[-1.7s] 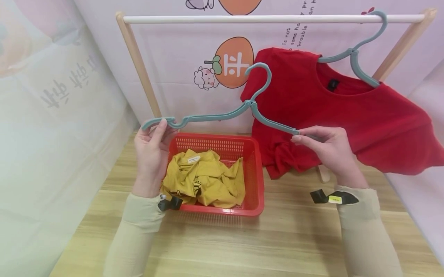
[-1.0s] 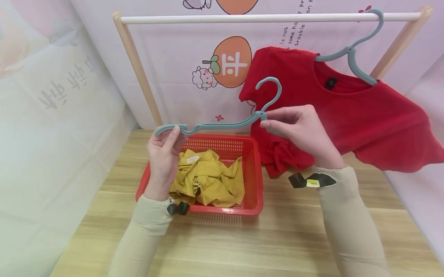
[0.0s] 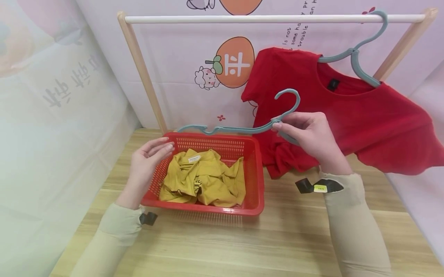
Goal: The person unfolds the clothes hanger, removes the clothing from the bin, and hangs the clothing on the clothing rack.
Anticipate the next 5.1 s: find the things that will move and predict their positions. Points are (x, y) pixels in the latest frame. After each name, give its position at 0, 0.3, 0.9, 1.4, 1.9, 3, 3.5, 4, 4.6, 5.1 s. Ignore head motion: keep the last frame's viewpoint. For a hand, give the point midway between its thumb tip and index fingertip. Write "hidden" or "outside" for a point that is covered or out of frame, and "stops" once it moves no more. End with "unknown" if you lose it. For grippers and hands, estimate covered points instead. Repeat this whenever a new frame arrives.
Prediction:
teal folding clothes hanger: (275, 122) (276, 124) (276, 124) (276, 125) (275, 126) (279, 127) (290, 123) (282, 126) (269, 128) (267, 129)
yellow printed T-shirt: (204, 179) (204, 179) (204, 179) (204, 179) (204, 179) (202, 177) (202, 168) (202, 169) (206, 174) (207, 172)
left hand: (174, 143) (181, 151) (179, 157) (178, 159) (177, 156) (185, 156) (181, 135) (188, 136) (207, 144) (204, 136)
right hand: (279, 123) (280, 125) (280, 126) (279, 127) (278, 128) (283, 129) (295, 126) (285, 128) (272, 131) (271, 131)

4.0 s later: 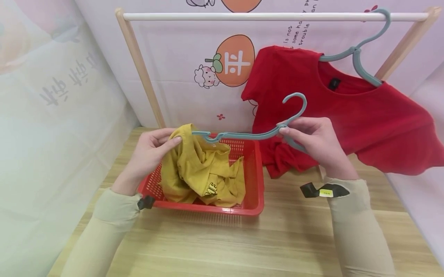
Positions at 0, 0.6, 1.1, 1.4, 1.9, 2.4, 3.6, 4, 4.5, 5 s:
teal folding clothes hanger: (282, 125) (269, 128) (268, 128) (270, 125) (271, 124) (256, 130) (245, 131) (241, 132) (225, 116) (221, 105)
yellow printed T-shirt: (201, 169) (206, 174) (207, 172) (206, 173) (207, 173) (210, 175) (212, 171) (212, 172) (209, 164) (208, 160)
left hand: (187, 136) (207, 144) (204, 136) (209, 140) (214, 139) (227, 141) (241, 137) (239, 141) (224, 124) (221, 114)
right hand: (286, 127) (273, 131) (271, 130) (272, 129) (274, 127) (259, 134) (248, 135) (247, 134) (266, 126) (249, 140)

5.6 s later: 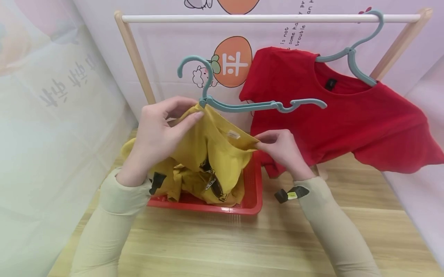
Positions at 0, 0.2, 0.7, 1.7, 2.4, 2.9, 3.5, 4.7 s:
teal folding clothes hanger: (205, 101) (198, 102) (195, 118) (208, 123) (202, 114) (217, 119) (247, 104) (251, 103)
yellow printed T-shirt: (205, 158) (206, 159) (209, 162) (212, 163) (216, 160) (221, 164) (226, 163) (230, 162)
left hand: (206, 112) (199, 113) (194, 126) (206, 130) (202, 122) (213, 129) (186, 127) (194, 127)
right hand: (258, 141) (266, 140) (286, 133) (278, 125) (260, 127) (251, 133) (276, 123) (281, 121)

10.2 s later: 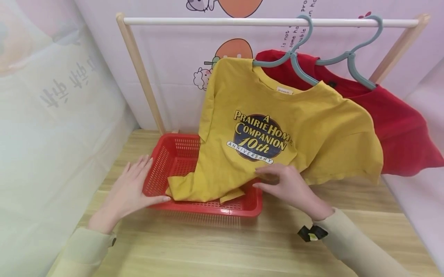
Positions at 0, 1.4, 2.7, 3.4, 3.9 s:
yellow printed T-shirt: (265, 129) (279, 124) (291, 127) (290, 128) (295, 126)
right hand: (260, 178) (297, 105) (265, 162) (257, 161) (275, 121)

